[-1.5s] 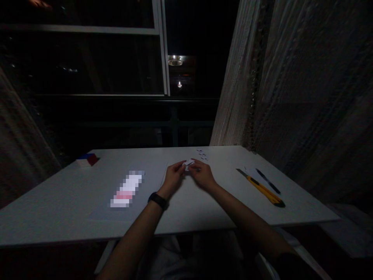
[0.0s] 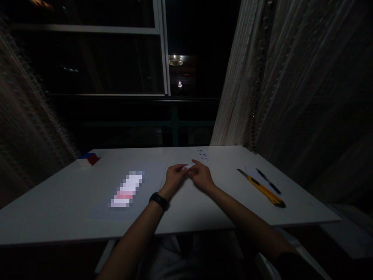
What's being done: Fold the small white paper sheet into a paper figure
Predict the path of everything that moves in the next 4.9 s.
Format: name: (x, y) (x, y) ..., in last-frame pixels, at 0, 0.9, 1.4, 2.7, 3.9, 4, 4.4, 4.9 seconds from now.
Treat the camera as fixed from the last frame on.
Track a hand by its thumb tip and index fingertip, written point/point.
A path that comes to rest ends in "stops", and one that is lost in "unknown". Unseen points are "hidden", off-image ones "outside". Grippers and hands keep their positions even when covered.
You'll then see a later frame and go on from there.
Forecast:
small white folded paper: (189, 166) (188, 166) (187, 169) (187, 168) (187, 172) stops
right hand: (190, 173)/(188, 172) (188, 169)/(187, 171) (189, 168)/(188, 167) (188, 170)/(188, 164) (190, 166)/(188, 167) (190, 165)/(189, 167) (188, 167)/(191, 170) (189, 167)/(190, 171)

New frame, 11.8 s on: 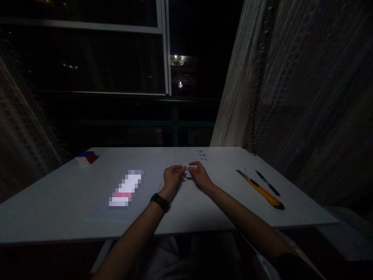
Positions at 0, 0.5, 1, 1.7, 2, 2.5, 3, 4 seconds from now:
left hand: (187, 168)/(184, 167) (187, 168)/(185, 167) (188, 169)/(185, 168) (189, 167)/(186, 165) (188, 170)/(185, 165) (189, 172)/(186, 167) (190, 173)/(187, 169) (192, 174)/(189, 171)
right hand: (188, 168)/(190, 165) (188, 168)/(190, 167) (189, 169)/(190, 169) (190, 168)/(191, 169) (190, 170)/(191, 170) (190, 170)/(191, 170) (190, 170)/(192, 170) (188, 180)/(191, 179)

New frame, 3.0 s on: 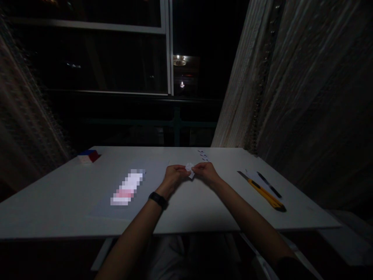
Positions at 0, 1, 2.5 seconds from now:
right hand: (192, 170)/(193, 170) (190, 180)/(193, 179) (192, 166)/(194, 171)

